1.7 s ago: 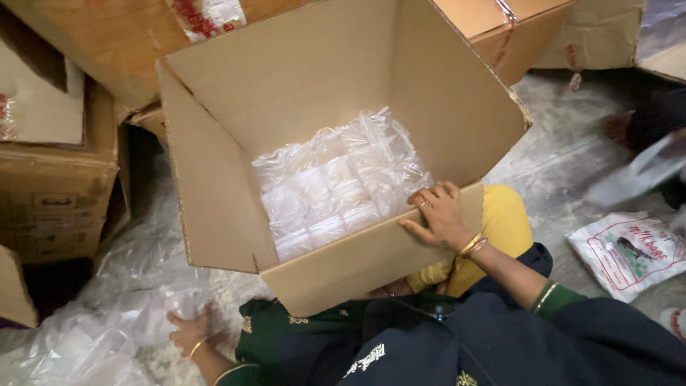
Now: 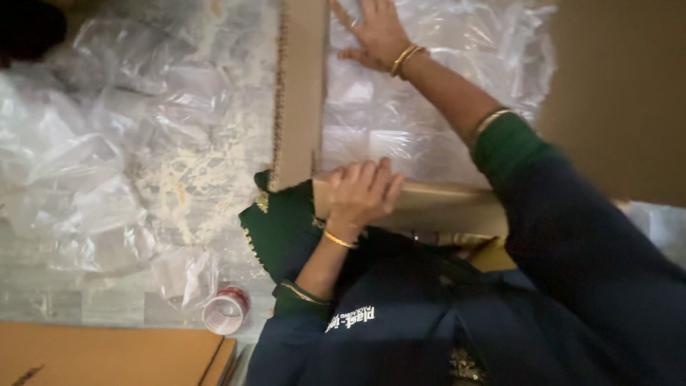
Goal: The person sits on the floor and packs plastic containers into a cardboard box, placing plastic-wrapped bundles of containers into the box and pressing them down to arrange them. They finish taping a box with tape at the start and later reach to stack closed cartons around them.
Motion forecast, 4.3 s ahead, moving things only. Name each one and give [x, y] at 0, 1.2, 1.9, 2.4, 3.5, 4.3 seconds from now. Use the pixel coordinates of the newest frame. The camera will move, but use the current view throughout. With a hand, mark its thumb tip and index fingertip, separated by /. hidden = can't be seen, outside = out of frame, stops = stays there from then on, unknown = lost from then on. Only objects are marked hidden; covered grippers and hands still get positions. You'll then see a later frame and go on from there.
plastic-wrapped container bundle: [198, 91] [218, 94] [420, 111] [363, 10] hidden hidden
plastic-wrapped container bundle: hidden hidden hidden hidden [131, 164] [229, 161]
left hand: [398, 171]/[385, 160] [259, 115]/[213, 89] [409, 177]/[385, 163] [422, 169]/[406, 166] [143, 170]/[112, 149] [252, 170]/[191, 142]

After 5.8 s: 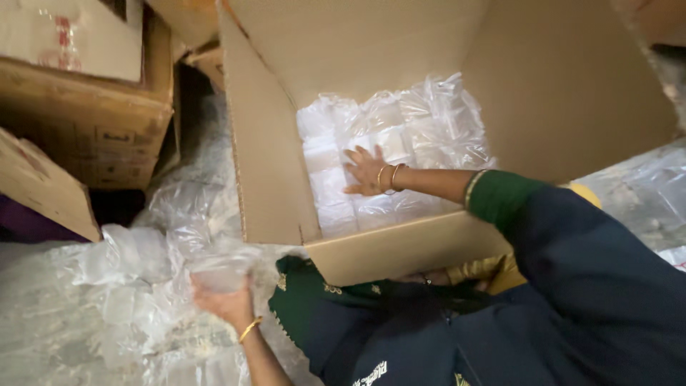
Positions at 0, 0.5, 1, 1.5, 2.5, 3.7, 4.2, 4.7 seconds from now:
plastic-wrapped container bundle: [222, 270] [347, 145] [361, 136] stops
plastic-wrapped container bundle: hidden hidden hidden [229, 269] [256, 310] [420, 162] [405, 166] [405, 166]
plastic-wrapped container bundle: hidden hidden hidden hidden [257, 256] [263, 242] [217, 291] [452, 127]
left hand: [248, 269]/[189, 274] [363, 225]/[338, 203] [375, 223]/[359, 211] [272, 286]/[245, 283] [294, 299]/[228, 324] [291, 239]/[252, 219] [243, 273]/[177, 280] [273, 243]/[218, 247]
right hand: [343, 190]/[340, 160] [345, 155]/[345, 123] [344, 138]/[356, 120] [349, 222]/[335, 185] [362, 217]/[334, 173] [399, 179]/[394, 147] [365, 206]/[347, 159] [415, 102]/[419, 107]

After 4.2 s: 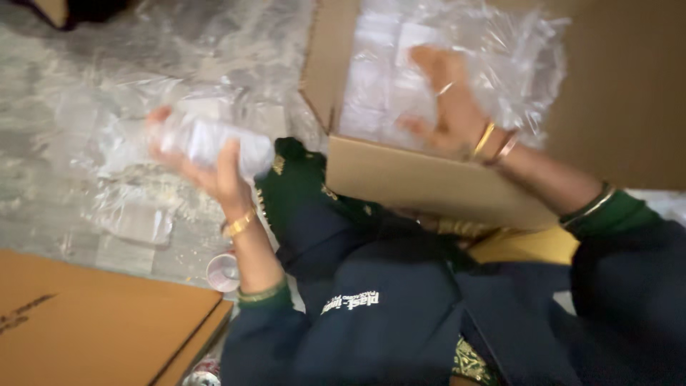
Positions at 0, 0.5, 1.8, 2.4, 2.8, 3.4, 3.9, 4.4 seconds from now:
plastic-wrapped container bundle: [212, 145] [520, 80] hidden hidden hidden hidden hidden hidden
plastic-wrapped container bundle: [204, 107] [204, 107] [204, 107] [204, 105] [191, 95] outside [431, 14] [432, 4]
left hand: [247, 138]/[170, 113] [288, 119]/[227, 96] [388, 165]/[355, 136] [232, 120]/[168, 85] [242, 112]/[155, 98] [406, 128]/[397, 95] [409, 132]/[398, 115] [405, 138]/[401, 123]
right hand: [403, 124]/[412, 59] [506, 30]/[503, 39] unknown

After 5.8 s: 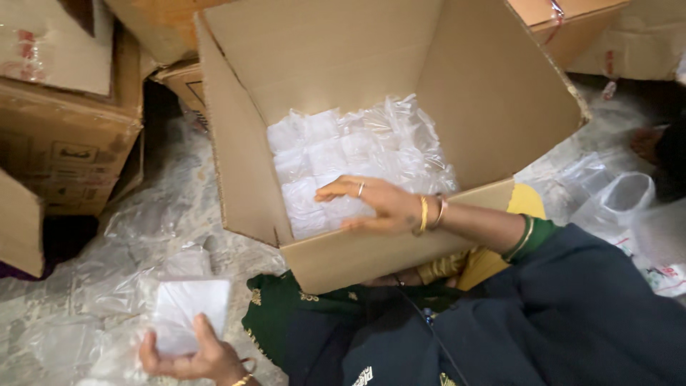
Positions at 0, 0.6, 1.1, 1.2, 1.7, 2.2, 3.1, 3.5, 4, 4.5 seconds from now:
plastic-wrapped container bundle: [191, 313] [381, 109] [395, 144] [396, 142] [391, 143] [391, 143] hidden hidden hidden hidden
plastic-wrapped container bundle: hidden hidden [136, 335] [136, 335] [136, 335] [126, 363] [364, 111] [348, 125] [350, 118] [350, 118]
plastic-wrapped container bundle: hidden hidden hidden hidden [194, 258] [194, 258] [194, 258] [194, 258] [194, 258] [209, 276]
left hand: [210, 314]/[164, 329] [194, 312]/[142, 337] unknown
right hand: [344, 231]/[320, 195] [386, 101]/[401, 80] [375, 141]/[383, 125] [376, 149]/[383, 125] [351, 210]/[334, 185] [351, 213]/[333, 186] [350, 110]/[366, 97] [319, 168]/[324, 133] [342, 219]/[330, 196] [363, 217]/[351, 196]

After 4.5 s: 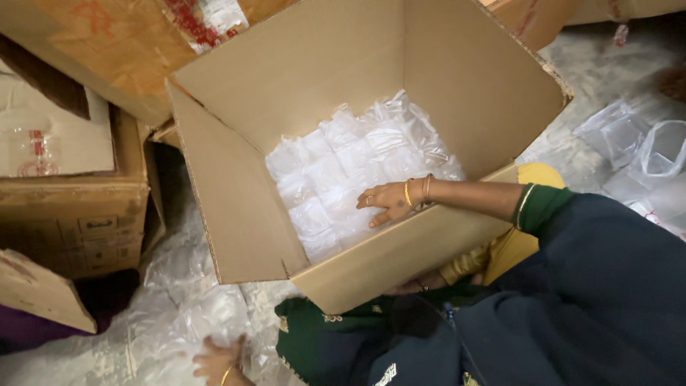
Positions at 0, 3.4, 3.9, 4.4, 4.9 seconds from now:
plastic-wrapped container bundle: [220, 327] [235, 312] [163, 359] [369, 107] [369, 111]
plastic-wrapped container bundle: [659, 155] [654, 199] [539, 157] [414, 112] [406, 108]
left hand: [250, 330]/[194, 332] [273, 273]/[247, 264] [160, 380]/outside [371, 122]/[358, 81] [385, 133]/[381, 84]
right hand: [373, 226]/[359, 207] [657, 207]/outside unknown

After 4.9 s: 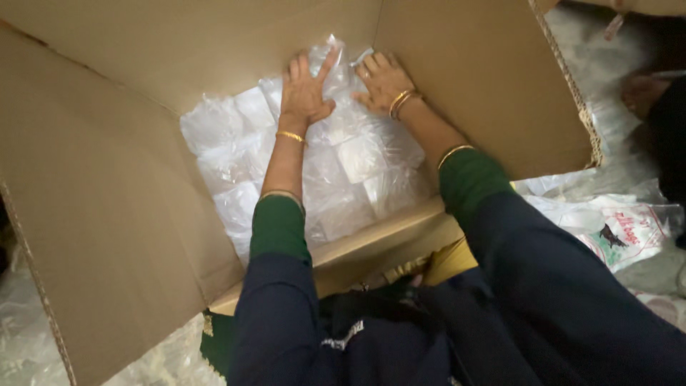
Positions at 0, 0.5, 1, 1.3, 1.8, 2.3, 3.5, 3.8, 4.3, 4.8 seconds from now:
plastic-wrapped container bundle: [370, 77] [363, 79] [379, 88] stops
plastic-wrapped container bundle: [563, 212] [563, 212] [563, 212] [563, 212] [519, 211] [598, 232] [375, 36] [367, 42] [366, 47] [364, 49]
left hand: [340, 101]/[341, 35] [359, 92]/[347, 51] [327, 165]/[315, 127] [343, 234]/[322, 183] [339, 218]/[321, 188] [498, 255]/[522, 219] [362, 67]/outside [367, 78]/[362, 9] [373, 71]/[359, 14] [365, 53]/[363, 19]
right hand: [349, 92]/[351, 63] [340, 97]/[340, 61] [355, 178]/[339, 151] [523, 166]/[557, 142] [492, 194]/[511, 178] [541, 201]/[538, 165] [482, 222]/[480, 203] [483, 209]/[478, 195] [490, 205]/[478, 194] [483, 207]/[475, 195]

